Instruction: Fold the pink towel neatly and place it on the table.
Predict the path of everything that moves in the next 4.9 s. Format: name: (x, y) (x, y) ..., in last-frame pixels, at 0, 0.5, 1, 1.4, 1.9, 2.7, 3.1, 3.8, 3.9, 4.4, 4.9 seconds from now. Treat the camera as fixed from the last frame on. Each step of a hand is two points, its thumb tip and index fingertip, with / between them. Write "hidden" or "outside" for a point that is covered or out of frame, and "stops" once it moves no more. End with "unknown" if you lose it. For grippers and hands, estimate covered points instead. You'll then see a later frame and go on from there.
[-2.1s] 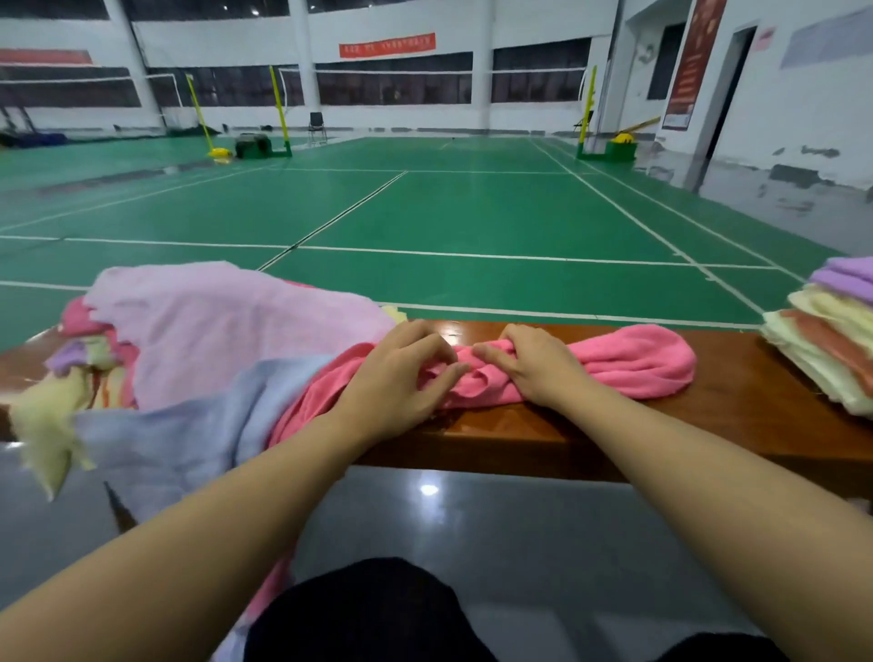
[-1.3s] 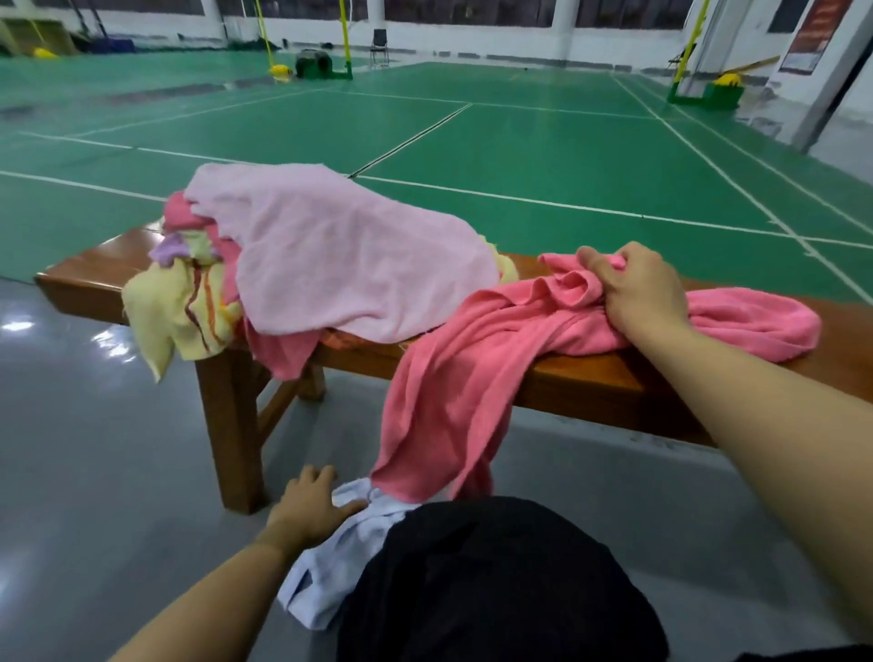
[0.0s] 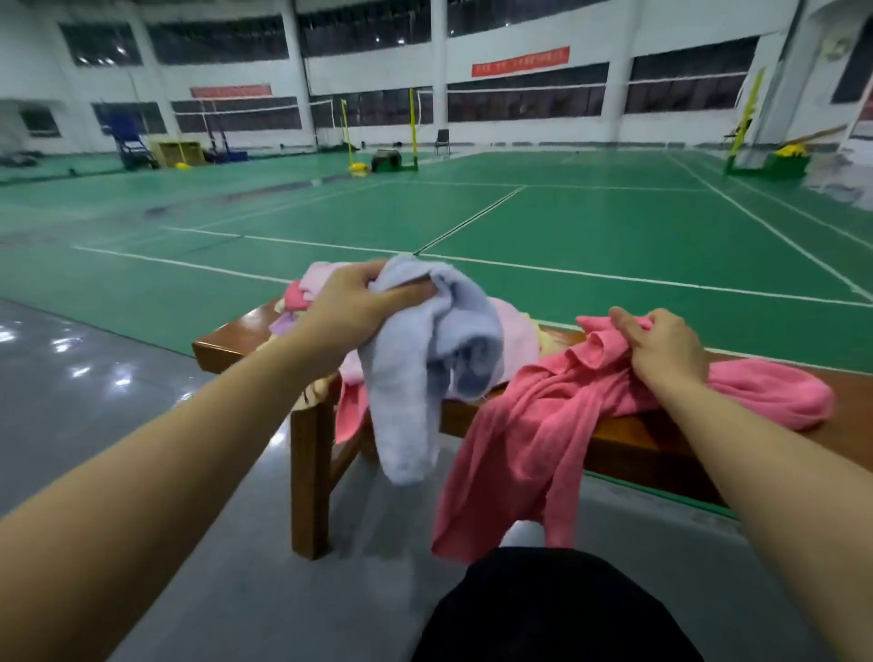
bright pink towel: (573, 403) (605, 440) (641, 425) (671, 404) (680, 402) (639, 305) (671, 226) (676, 313) (654, 333) (638, 297) (737, 222)
light blue towel: (423, 348) (412, 301) (452, 244) stops
left hand: (438, 289)/(429, 286) (456, 277)/(409, 253) (628, 363)/(598, 376) (609, 330)/(630, 384) (574, 351)/(559, 371) (551, 166)/(534, 187) (568, 78)/(550, 101) (568, 233)/(544, 286) (561, 280)/(536, 318) (531, 197)/(522, 225) (616, 98)/(585, 140)
right hand: (614, 308)/(639, 343) (638, 293)/(664, 323) (675, 262)/(700, 290) (826, 222)/(836, 253) outside outside outside outside outside outside outside

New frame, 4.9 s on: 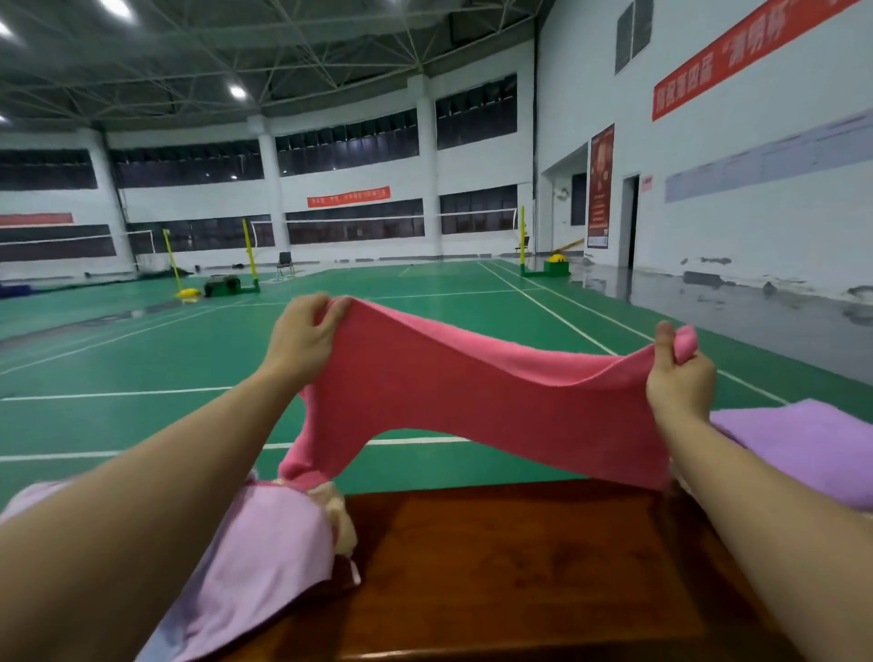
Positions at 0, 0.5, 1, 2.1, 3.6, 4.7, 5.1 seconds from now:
bright pink towel: (471, 389) (482, 546) (493, 593) (434, 584) (389, 570) (474, 564) (485, 566)
left hand: (347, 295)/(331, 329) (345, 554)/(306, 595) (331, 649)/outside (674, 586)/(668, 598) (602, 494)/(614, 496) (678, 492)/(708, 502) (604, 506)/(653, 509)
right hand: (667, 323)/(656, 368) (719, 481)/(719, 535) (763, 549)/(773, 618) (694, 520)/(714, 528) (606, 416)/(620, 431) (671, 364)/(668, 380) (615, 378)/(615, 384)

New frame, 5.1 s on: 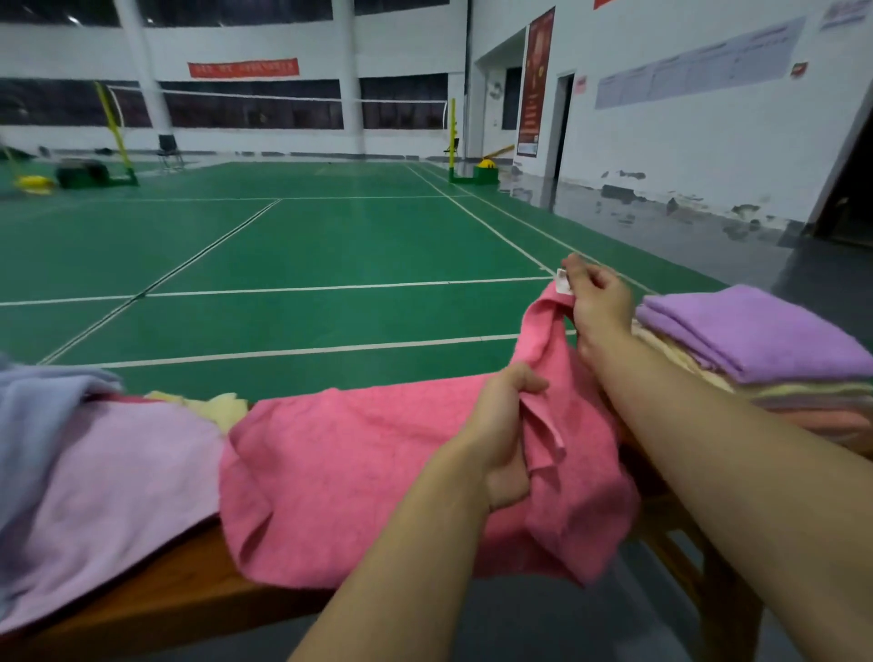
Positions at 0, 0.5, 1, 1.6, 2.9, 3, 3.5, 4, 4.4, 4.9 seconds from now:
bright pink towel: (416, 464) (378, 483) (363, 495) (371, 480) (384, 422) (381, 400) (398, 427) (411, 466) (398, 460) (461, 485)
left hand: (553, 392)/(602, 392) (306, 402)/(337, 419) (231, 455)/(240, 460) (255, 391)/(231, 412) (205, 318)/(217, 311) (184, 291)/(194, 282) (265, 376)/(257, 316) (321, 403)/(291, 413) (365, 433)/(323, 423) (442, 411)/(413, 384)
right hand: (563, 260)/(560, 268) (356, 265)/(337, 303) (261, 322)/(276, 349) (388, 362)/(401, 360) (542, 336)/(544, 333) (555, 313)/(556, 310) (510, 383)/(530, 335) (461, 389)/(460, 385) (429, 419)/(421, 405) (478, 441)/(473, 425)

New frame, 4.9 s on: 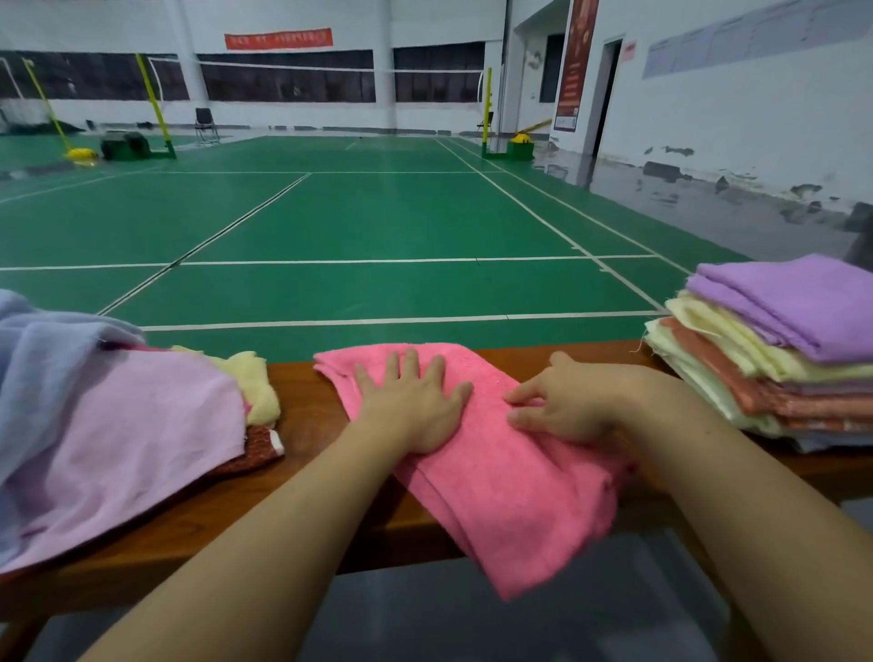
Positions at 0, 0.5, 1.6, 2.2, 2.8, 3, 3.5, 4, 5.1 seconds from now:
bright pink towel: (484, 457) (473, 471) (421, 385) (422, 328) (437, 420) (435, 422) (437, 403) (459, 409) (774, 310)
left hand: (468, 379)/(438, 351) (470, 388)/(460, 348) (378, 297)/(334, 274) (349, 217)/(338, 203) (386, 359)/(369, 322) (371, 346)/(341, 327) (402, 410)/(381, 406) (418, 379)/(373, 390) (770, 291)/(657, 295)
right hand: (505, 411)/(500, 396) (463, 422)/(466, 380) (488, 295)/(493, 314) (496, 265)/(501, 252) (476, 381)/(493, 387) (477, 352)/(490, 344) (469, 382)/(482, 387) (481, 380)/(510, 387) (851, 290)/outside

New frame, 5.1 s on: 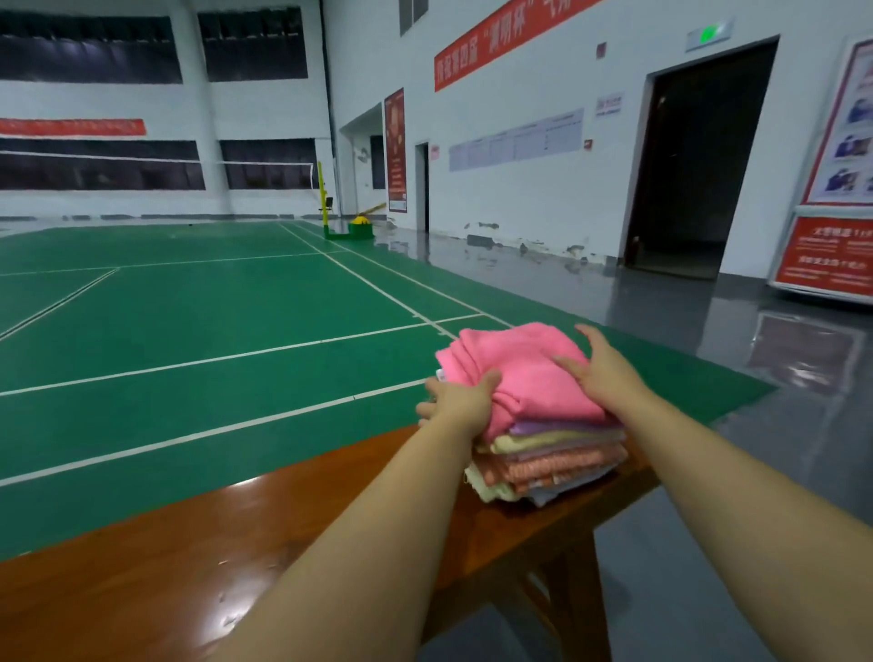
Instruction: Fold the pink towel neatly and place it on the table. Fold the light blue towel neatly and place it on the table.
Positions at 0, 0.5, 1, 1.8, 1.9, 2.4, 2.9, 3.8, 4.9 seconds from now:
light blue towel: outside outside outside outside outside outside (67, 641) outside (114, 488)
left hand: (496, 369)/(426, 381) (509, 367)/(481, 343) (352, 378)/(328, 345) outside outside outside (304, 624)/(296, 595) (217, 437)/(177, 499) outside
right hand: (551, 357)/(573, 336) (553, 343)/(550, 336) (382, 358)/(379, 320) outside outside outside (334, 464)/(369, 476) (330, 440)/(407, 457) (273, 314)/(343, 324)

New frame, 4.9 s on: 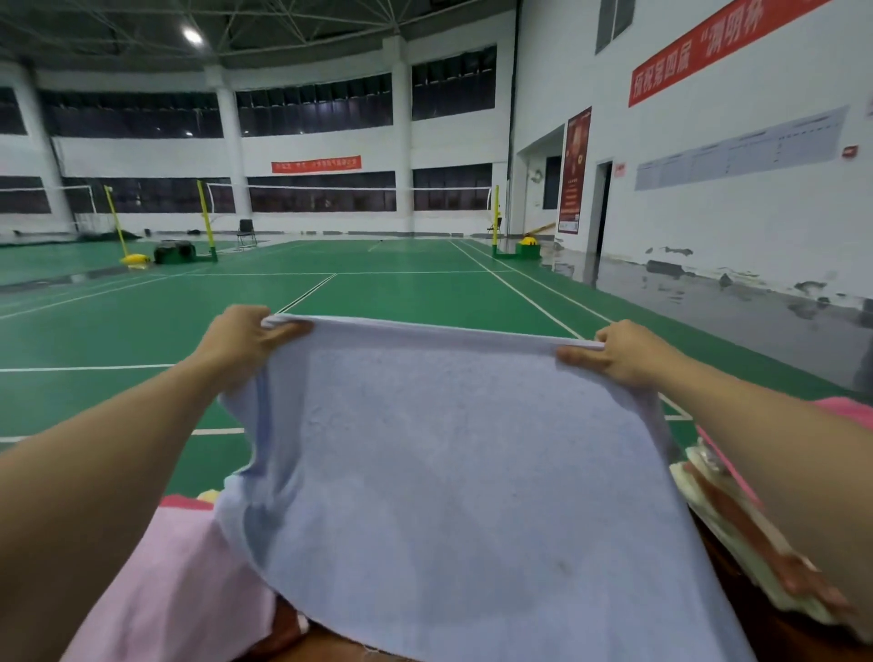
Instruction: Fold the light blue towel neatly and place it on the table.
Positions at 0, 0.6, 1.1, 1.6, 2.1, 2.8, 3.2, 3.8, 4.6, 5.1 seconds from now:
light blue towel: (457, 485) (404, 363) (420, 616) outside (354, 624) (423, 608) (415, 595) (347, 604) (371, 608) outside
left hand: (312, 322)/(280, 346) (220, 307)/(171, 334) (213, 568)/(128, 650) outside (651, 586)/(645, 599) (746, 603)/(700, 564) (697, 572)/(687, 585) (595, 479)/(612, 497) (597, 453)/(624, 474) (304, 517)/(328, 553)
right hand: (553, 355)/(606, 370) (580, 311)/(635, 335) (677, 653)/(737, 651) (685, 639)/outside (619, 475)/(627, 481) (612, 511)/(634, 502) (603, 468)/(626, 477) (594, 417)/(602, 423) (585, 396)/(594, 399) (332, 427)/(351, 441)

